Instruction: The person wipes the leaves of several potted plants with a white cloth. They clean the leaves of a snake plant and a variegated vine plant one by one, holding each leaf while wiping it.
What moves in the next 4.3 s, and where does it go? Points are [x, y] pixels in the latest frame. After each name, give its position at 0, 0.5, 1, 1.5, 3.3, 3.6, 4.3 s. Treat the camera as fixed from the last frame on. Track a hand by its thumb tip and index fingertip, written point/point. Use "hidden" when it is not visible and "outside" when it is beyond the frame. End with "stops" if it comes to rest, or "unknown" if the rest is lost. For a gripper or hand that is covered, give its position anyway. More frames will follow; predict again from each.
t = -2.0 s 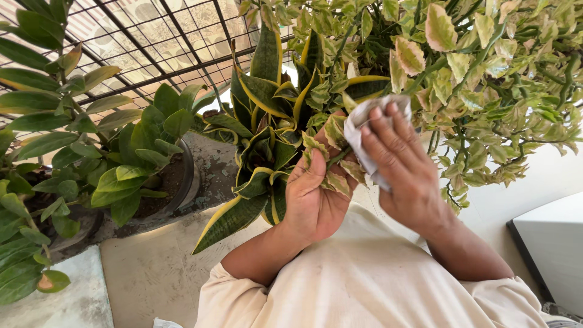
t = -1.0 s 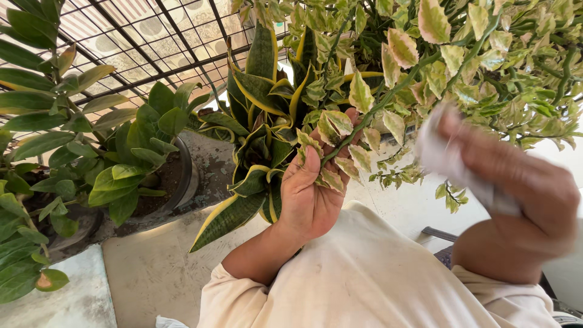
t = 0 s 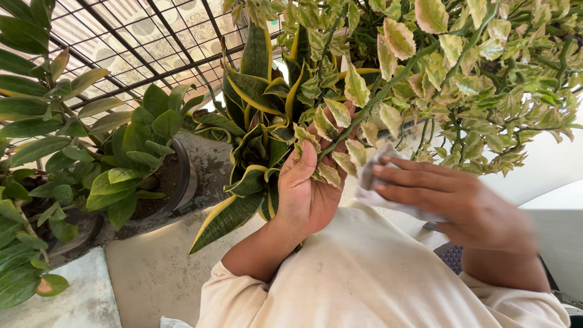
white cloth: [378, 180] [358, 129] [346, 165] [454, 160] outside outside outside
left hand: [305, 142]/[334, 109] [308, 140]/[331, 112] [307, 143]/[334, 116] [327, 135]/[353, 109] unknown
right hand: [413, 208]/[385, 183] [372, 155]/[359, 131] [369, 190]/[342, 176] [479, 194]/[459, 162] outside outside outside

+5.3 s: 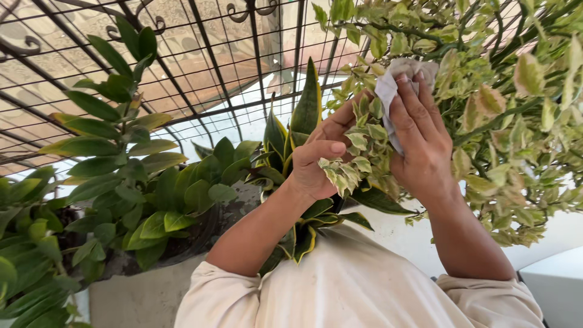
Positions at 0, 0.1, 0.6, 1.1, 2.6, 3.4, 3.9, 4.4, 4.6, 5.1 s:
white cloth: [401, 91] [403, 102] [387, 112] [374, 110] [388, 125] [395, 116] [379, 121] [413, 119] [372, 127] [341, 158]
left hand: [337, 150]/[371, 97] [343, 165]/[373, 107] [271, 162]/[352, 113] [342, 161]/[335, 117] [314, 159]/[329, 123] [313, 160]/[329, 124] [312, 163]/[331, 127] [312, 164]/[330, 126] [311, 165]/[332, 127] [304, 164]/[331, 125]
right hand: [405, 131]/[393, 91] [405, 140]/[396, 104] [391, 157]/[384, 116] [368, 149]/[369, 112] [406, 144]/[404, 111] [407, 147]/[412, 106] [377, 154]/[371, 122] [410, 150]/[411, 118] [374, 158]/[371, 125] [344, 196]/[336, 161]

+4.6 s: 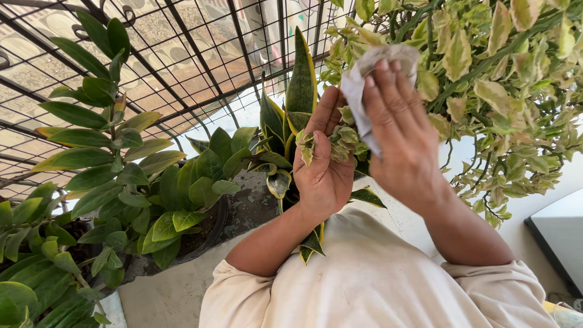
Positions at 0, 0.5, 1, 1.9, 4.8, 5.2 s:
white cloth: [373, 82] [345, 122] [367, 171] [349, 134] hidden hidden
left hand: [314, 133]/[331, 90] [307, 132]/[330, 88] [304, 132]/[326, 88] [300, 129]/[324, 86] outside [318, 23]/[380, 18]
right hand: [380, 116]/[372, 79] [354, 162]/[340, 126] [388, 194]/[371, 166] [374, 173]/[348, 133] unknown

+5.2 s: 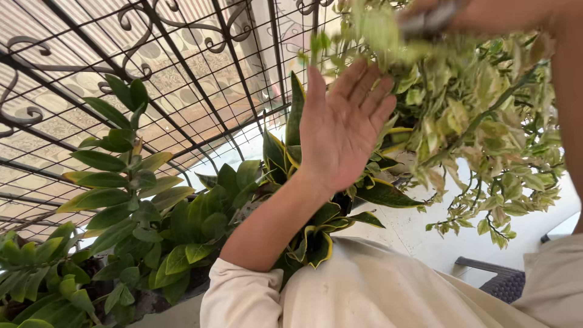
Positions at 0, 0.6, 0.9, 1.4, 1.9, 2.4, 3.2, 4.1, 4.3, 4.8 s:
white cloth: hidden [377, 77] [383, 80] [405, 105] [446, 113] [402, 98] [372, 149] [450, 100] [412, 99] [376, 137]
left hand: [310, 73]/[365, 63] [341, 135]/[347, 109] [330, 135]/[345, 113] [326, 147]/[345, 126] [323, 151]/[342, 125] [330, 156]/[345, 125] [327, 159]/[344, 127] stops

